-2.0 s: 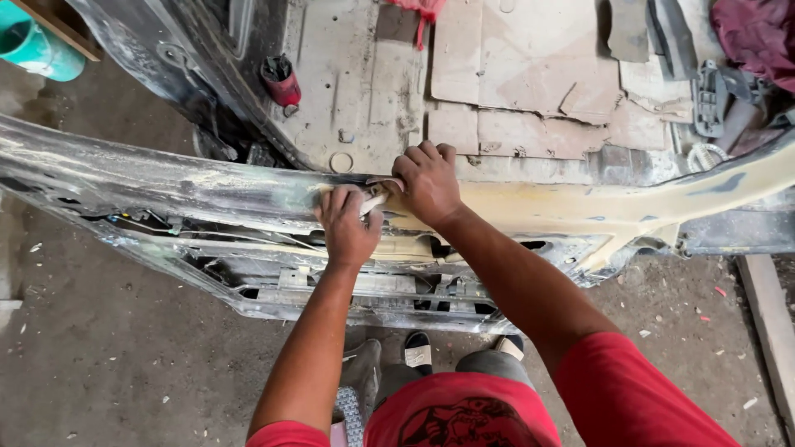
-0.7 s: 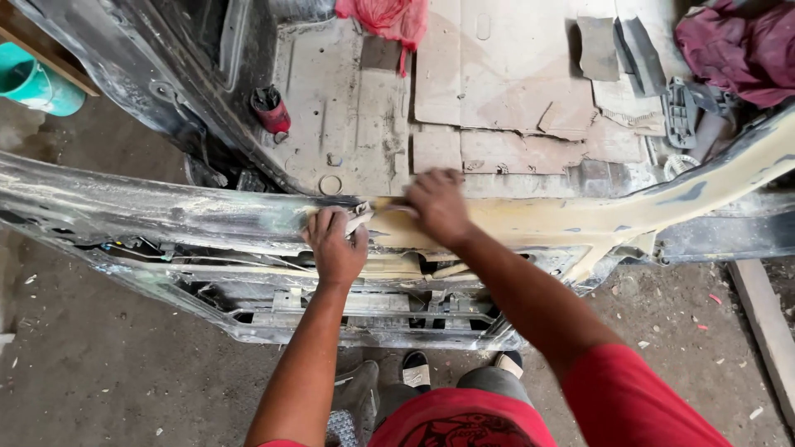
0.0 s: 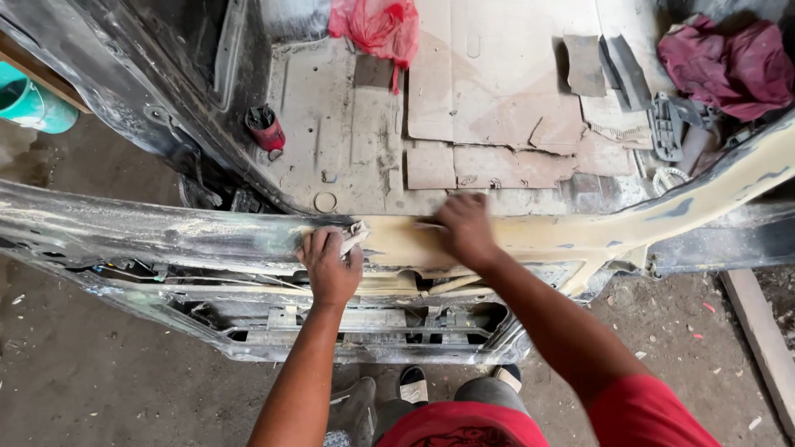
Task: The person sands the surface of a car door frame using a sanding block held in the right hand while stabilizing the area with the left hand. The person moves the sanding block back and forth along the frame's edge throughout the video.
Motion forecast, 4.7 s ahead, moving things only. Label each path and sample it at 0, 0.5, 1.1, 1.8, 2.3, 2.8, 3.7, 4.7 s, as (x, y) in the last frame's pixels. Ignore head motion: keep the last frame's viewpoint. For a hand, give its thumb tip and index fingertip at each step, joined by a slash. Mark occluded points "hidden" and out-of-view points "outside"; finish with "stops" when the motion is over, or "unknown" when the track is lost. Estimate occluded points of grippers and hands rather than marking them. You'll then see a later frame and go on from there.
brown folded sandpaper: (434, 225) (446, 224) (518, 225) (623, 235) (608, 238) (585, 229) (579, 225) (497, 253)
small whitish rag: (353, 235) (351, 232) (328, 227) (565, 226) (503, 228) (302, 220) (341, 235) (412, 235)
left hand: (355, 245)/(345, 236) (355, 244)/(344, 236) (338, 243)/(330, 236) (562, 229)/(556, 221) (505, 242)/(510, 221) (315, 237)/(304, 221) (355, 256)/(364, 231) (415, 252)/(424, 235)
right hand: (431, 220)/(437, 220) (448, 222)/(451, 219) (508, 222)/(516, 224) (605, 230)/(626, 237) (597, 235)/(614, 235) (589, 231)/(594, 233) (585, 235)/(587, 236) (494, 248)/(500, 247)

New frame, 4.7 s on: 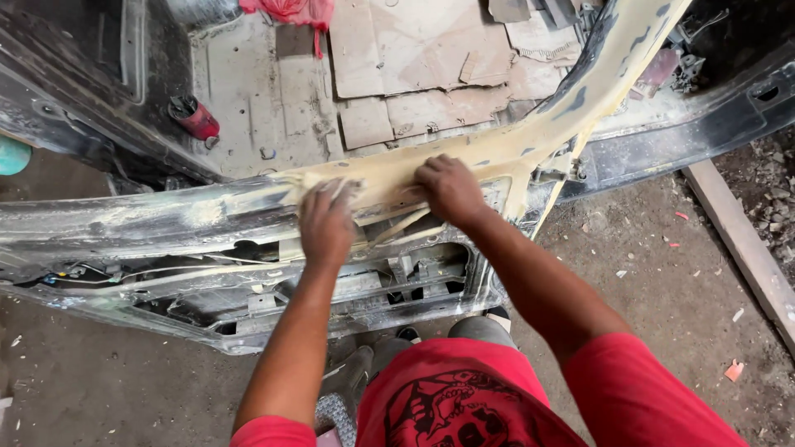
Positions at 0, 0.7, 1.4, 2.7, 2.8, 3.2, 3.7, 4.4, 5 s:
brown folded sandpaper: (420, 189) (484, 174) (439, 188) (449, 186) (425, 192) (447, 188) (411, 195) (480, 180) (468, 183)
small whitish rag: (335, 189) (384, 176) stops
left hand: (343, 205)/(347, 186) (380, 196)/(386, 175) stops
right hand: (416, 185)/(422, 183) (472, 177)/(480, 169) (440, 187)/(438, 177) (449, 189)/(450, 179) (425, 192)/(427, 182) (442, 189)/(445, 182) (415, 194)/(414, 184) (472, 184)/(477, 177) (463, 181)/(469, 174)

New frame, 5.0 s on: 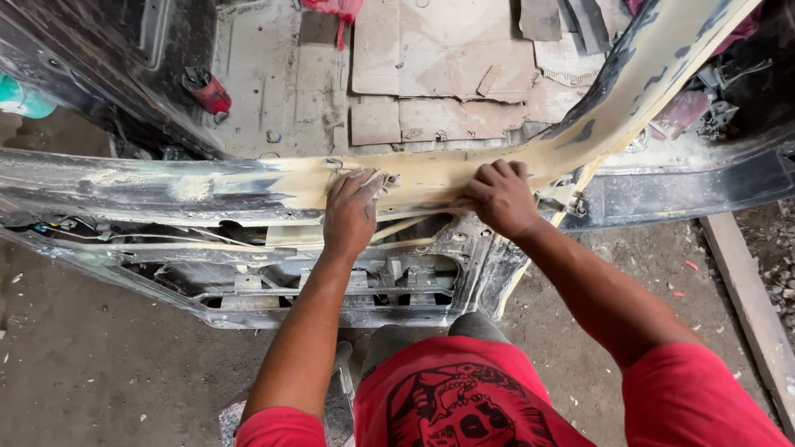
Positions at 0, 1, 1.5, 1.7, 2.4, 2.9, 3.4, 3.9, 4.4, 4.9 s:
brown folded sandpaper: (468, 199) (482, 195) (475, 196) (402, 201) (491, 194) (467, 189) (468, 193) (466, 186) (466, 190) (474, 189)
right hand: (463, 196)/(471, 190) (471, 199)/(486, 192) (461, 200)/(474, 188) (406, 196)/(408, 192) (472, 197)/(486, 185) (461, 190)/(471, 184) (459, 194)/(467, 187) (461, 187)/(468, 178) (465, 188)/(468, 184) (473, 192)/(480, 186)

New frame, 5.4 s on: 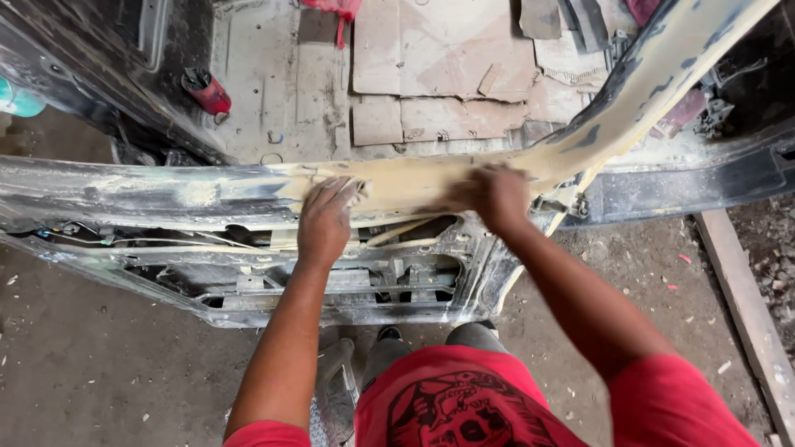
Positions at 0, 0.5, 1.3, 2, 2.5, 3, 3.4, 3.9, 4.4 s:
brown folded sandpaper: (465, 195) (434, 189) (414, 185) (441, 195) (437, 187) (433, 196) (384, 202) (389, 200) (393, 199)
right hand: (469, 186)/(470, 184) (442, 184)/(441, 176) (408, 182)/(412, 173) (440, 191)/(448, 185) (438, 185)/(439, 173) (430, 193)/(437, 192) (384, 196)/(387, 192) (382, 204)/(393, 197) (383, 200)/(395, 193)

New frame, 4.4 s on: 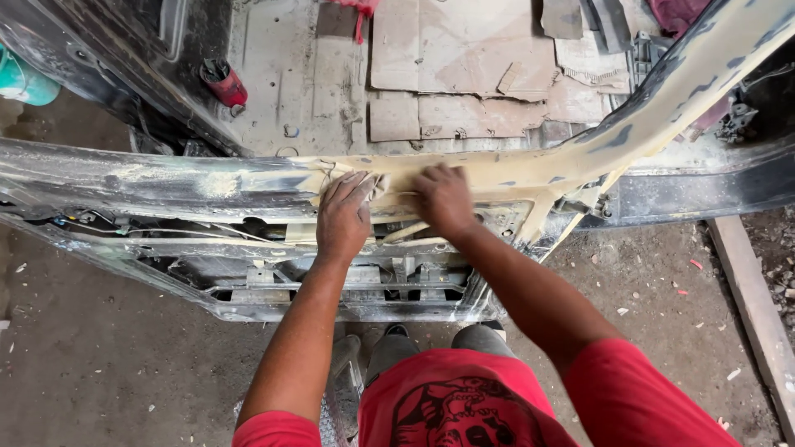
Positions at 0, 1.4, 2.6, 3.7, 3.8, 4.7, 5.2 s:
brown folded sandpaper: (411, 195) (395, 198) (461, 194) (487, 192) (445, 195) (557, 180) (531, 184)
small whitish rag: (374, 185) (376, 183) (374, 185) (372, 187) (374, 187) (478, 179) (319, 179)
left hand: (362, 201)/(370, 180) (361, 201)/(371, 178) (361, 204)/(370, 179) (361, 205)/(370, 181) (361, 206)/(370, 181) (472, 196)/(483, 174) (334, 186)/(336, 175)
right hand: (402, 196)/(414, 189) (397, 198)/(400, 190) (462, 188)/(469, 182) (476, 194)/(493, 190) (451, 183)/(456, 188) (548, 181)/(561, 180) (533, 184)/(536, 182)

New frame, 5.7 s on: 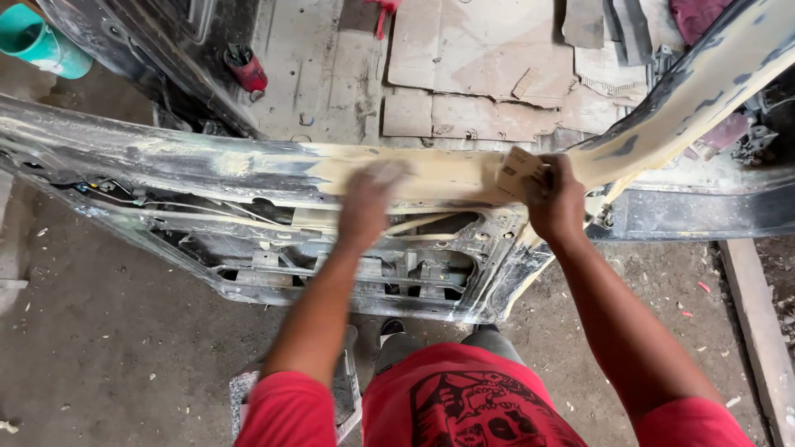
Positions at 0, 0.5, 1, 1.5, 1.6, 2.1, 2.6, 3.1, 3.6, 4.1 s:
brown folded sandpaper: (522, 175) (490, 169) (484, 184) (531, 215) (551, 213) (631, 181) (545, 160) (561, 157) (545, 159) (550, 163)
small whitish rag: (389, 171) (449, 186) (269, 190) (431, 160) (488, 159) (566, 164) (481, 170) (251, 149) (448, 177) (523, 191)
left hand: (377, 193)/(409, 172) (446, 203)/(450, 179) (265, 202)/(261, 196) (453, 170)/(443, 161) (507, 178)/(501, 165) (548, 180)/(560, 164) (523, 196)/(514, 170) (266, 175)/(264, 165) (445, 191)/(449, 185) (507, 201)/(505, 200)
right hand: (527, 177)/(539, 161) (486, 188)/(489, 173) (491, 199)/(490, 193) (538, 231)/(541, 222) (557, 229)/(560, 220) (641, 197)/(646, 185) (552, 181)/(548, 172) (559, 172)/(553, 167) (525, 186)/(534, 180) (546, 180)/(548, 160)

